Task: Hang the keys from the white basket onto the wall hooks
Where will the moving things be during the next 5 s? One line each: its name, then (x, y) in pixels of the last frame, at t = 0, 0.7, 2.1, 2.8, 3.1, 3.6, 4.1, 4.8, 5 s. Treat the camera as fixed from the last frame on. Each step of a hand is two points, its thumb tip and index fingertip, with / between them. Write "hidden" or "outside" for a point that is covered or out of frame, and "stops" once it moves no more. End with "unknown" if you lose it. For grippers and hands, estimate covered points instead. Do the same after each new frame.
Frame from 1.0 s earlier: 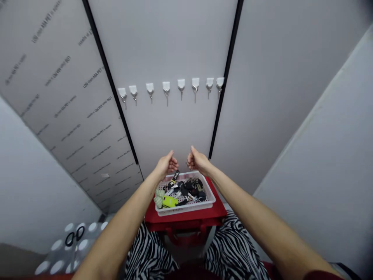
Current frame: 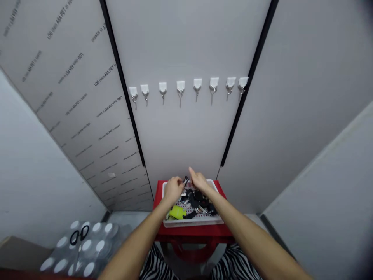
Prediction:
keychain with neon yellow tag and balls: (178, 208) (177, 180) (145, 141) stops
white plastic basket: (192, 205) (192, 205) (192, 205) (192, 201) (187, 198) (187, 195) stops
left hand: (185, 179)/(184, 182) (171, 160)/(170, 153) (134, 122)/(133, 119) (162, 189)/(171, 183) (159, 186)/(168, 179) (161, 183)/(168, 178) (176, 195)/(181, 186) (181, 197)/(183, 184) (182, 196)/(182, 182)

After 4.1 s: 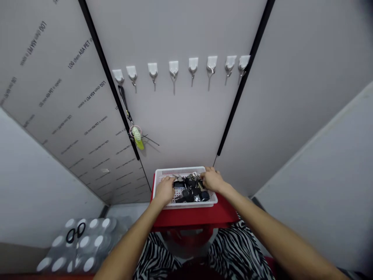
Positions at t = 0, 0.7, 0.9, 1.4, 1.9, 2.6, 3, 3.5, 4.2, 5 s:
black key fob with leather strap: hidden hidden (182, 182) (173, 162) (161, 158) (168, 155) (160, 146) (143, 123) stops
left hand: (173, 188)/(178, 178) (179, 190)/(180, 177) (179, 189)/(179, 174) (169, 161)/(164, 154) (153, 151)/(148, 149) (168, 169)/(162, 160) (160, 157)/(159, 151) (139, 123)/(139, 122) (138, 124)/(138, 123) (175, 188)/(178, 182)
right hand: (205, 181)/(201, 180) (193, 170)/(191, 170) (190, 183)/(186, 176) (179, 175)/(173, 169) (179, 157)/(177, 152) (173, 134)/(178, 135) (153, 119)/(155, 123) (132, 91)/(131, 99) (132, 93)/(130, 101) (197, 184)/(193, 182)

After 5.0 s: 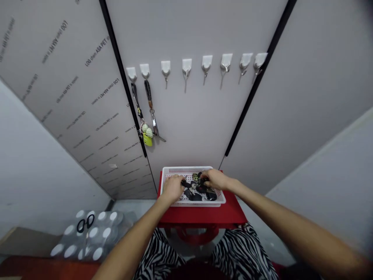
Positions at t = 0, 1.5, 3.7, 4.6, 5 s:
keyring with brass charm: (198, 178) (180, 150) (168, 103) stops
bunch of small black-headed keys: hidden (184, 183) (184, 183) (186, 173) (190, 169)
left hand: (183, 186)/(185, 180) (176, 147)/(176, 147) (176, 192)/(178, 193) (183, 175)/(184, 170) (188, 163)/(188, 158)
right hand: (205, 183)/(200, 181) (187, 165)/(187, 168) (202, 189)/(196, 185) (199, 172)/(198, 177) (192, 165)/(189, 167)

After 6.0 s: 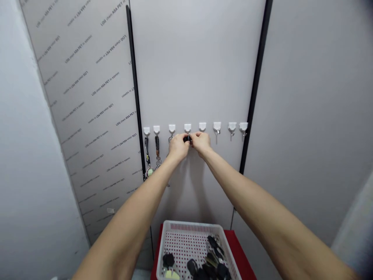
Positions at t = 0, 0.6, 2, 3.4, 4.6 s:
small set of black-headed keys: (192, 267) (192, 267) (192, 238) (202, 147) (202, 147)
large key bunch with round fob: hidden hidden (213, 266) (213, 266) (209, 237)
left hand: (187, 142)/(189, 136) (184, 151)/(187, 143) (192, 232)/(194, 234) (200, 201)/(202, 192) (204, 244)/(208, 238)
right hand: (190, 135)/(188, 138) (191, 140)/(189, 142) (197, 234)/(195, 238) (207, 172)/(204, 170) (212, 217)/(215, 222)

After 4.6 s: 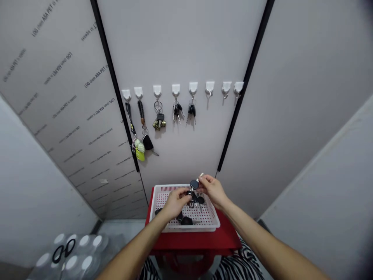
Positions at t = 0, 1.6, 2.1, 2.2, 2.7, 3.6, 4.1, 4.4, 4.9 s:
large key bunch with round fob: (195, 193) (206, 108) stops
black keys on large ring: (200, 198) (200, 198) (196, 199) (195, 197) (200, 181) (224, 109) stops
black car key with fob: (185, 220) (185, 220) (185, 220) (185, 220) (185, 220) (185, 220) (184, 219) (183, 215) (190, 194)
left hand: (191, 198)/(194, 193) (205, 130)/(208, 123) (189, 204)/(189, 193) (191, 204)/(191, 191) (196, 185)/(197, 180) (220, 126)/(223, 113) (179, 224)/(184, 217) (183, 222)/(186, 217) (192, 186)/(192, 190)
right hand: (199, 178)/(201, 181) (215, 105)/(212, 106) (200, 200)/(196, 195) (199, 198)/(195, 195) (203, 175)/(204, 179) (231, 97)/(229, 99) (192, 218)/(188, 217) (186, 223)/(188, 222) (193, 191)/(190, 191)

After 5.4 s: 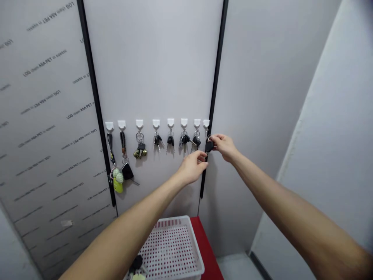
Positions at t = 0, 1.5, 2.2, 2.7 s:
keychain with neon yellow tag and balls: (117, 177) (117, 177) (112, 166) (98, 144)
black key fob with leather strap: (126, 167) (126, 167) (126, 159) (108, 131)
keyring with brass charm: (140, 149) (140, 149) (141, 148) (137, 138)
black car key with fob: (209, 146) (202, 141) stops
left hand: (205, 164)/(206, 158) (144, 151)/(124, 129) (126, 162)/(106, 157) (95, 118)/(96, 115)
right hand: (210, 138)/(209, 141) (160, 150)/(169, 128) (138, 149)/(144, 144) (134, 121)/(133, 124)

